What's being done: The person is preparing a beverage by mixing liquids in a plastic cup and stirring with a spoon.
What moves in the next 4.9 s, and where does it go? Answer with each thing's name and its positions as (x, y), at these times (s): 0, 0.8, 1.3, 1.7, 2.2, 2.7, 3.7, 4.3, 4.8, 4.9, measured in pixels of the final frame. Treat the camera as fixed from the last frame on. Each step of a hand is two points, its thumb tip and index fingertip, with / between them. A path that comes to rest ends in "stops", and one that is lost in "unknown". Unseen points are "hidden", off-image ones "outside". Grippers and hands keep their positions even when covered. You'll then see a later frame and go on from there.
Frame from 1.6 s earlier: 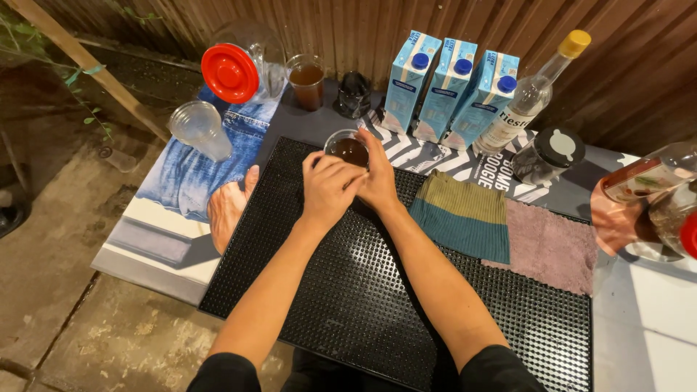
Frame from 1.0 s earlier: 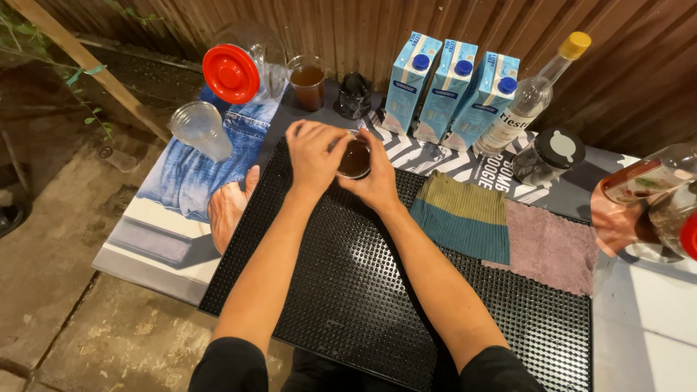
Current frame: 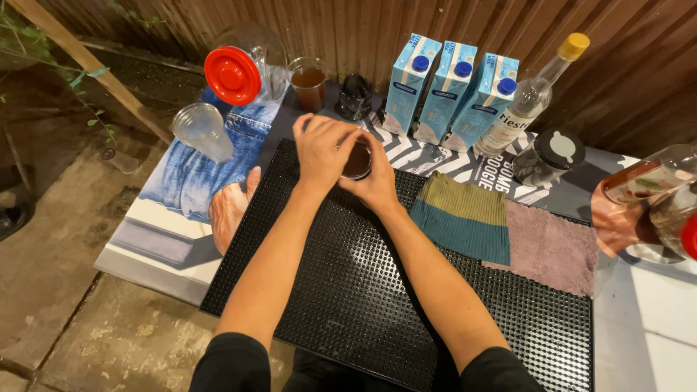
clear plastic cup of dark drink: (354, 158) (345, 151) (341, 149) (337, 149) (341, 152) (341, 150) (344, 154) (339, 159) (347, 155) (347, 154)
white plastic spoon: hidden (340, 167) (342, 166) (348, 156) (356, 144) (355, 150) (355, 162) (359, 154) (362, 148) (358, 155)
left hand: (356, 133)/(353, 133) (370, 176)/(323, 123) (354, 161)/(323, 126) (346, 161)/(326, 127) (362, 169)/(323, 129) (359, 170)/(325, 129) (362, 172)/(327, 130) stops
right hand: (338, 177)/(363, 131) (341, 178)/(360, 123) (341, 187)/(344, 156) (324, 160)/(318, 153) (362, 140)/(363, 134) (342, 171)/(340, 164) (359, 167)/(361, 160) (321, 147)/(323, 140) (365, 143)/(369, 138) (365, 154)/(367, 149)

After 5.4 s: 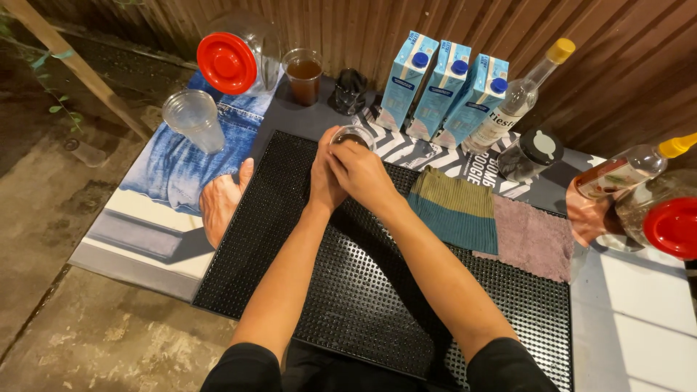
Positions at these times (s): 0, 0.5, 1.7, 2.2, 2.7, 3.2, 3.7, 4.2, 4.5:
white plastic spoon: (359, 137) (354, 124) (349, 124) (357, 160) (362, 150) (367, 139) stops
left hand: (357, 158)/(334, 128) (371, 168)/(334, 127) (367, 168)/(331, 127) (367, 167)/(333, 127) (366, 169)/(334, 128) (371, 169)/(334, 127) (361, 164)/(334, 127) (368, 169)/(332, 128) (368, 168)/(332, 127)
right hand: (329, 160)/(331, 151) (356, 124)/(361, 119) (356, 124)/(359, 118) (362, 167)/(364, 158) (338, 139)/(337, 132) (377, 131)/(381, 127) (350, 170)/(352, 161) (340, 128)/(342, 120) (369, 130)/(373, 125)

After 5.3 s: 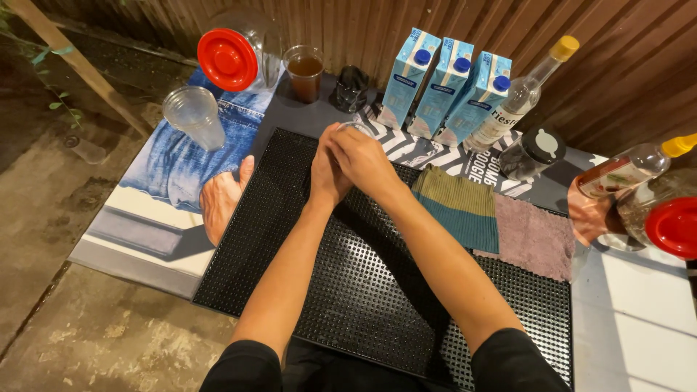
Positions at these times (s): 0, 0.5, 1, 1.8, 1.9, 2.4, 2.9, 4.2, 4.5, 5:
white plastic spoon: (370, 132) (369, 132) (367, 140) (363, 153) (355, 160) (358, 154) (362, 149) (366, 148) (367, 113) (364, 149)
right hand: (332, 145)/(332, 137) (374, 127)/(377, 122) (335, 161)/(335, 153) (370, 154)/(372, 146) (358, 163)/(360, 155) (331, 130)/(332, 122) (375, 151)/(377, 144) (385, 160)/(386, 153) (394, 137)/(396, 130) (385, 162)/(386, 156)

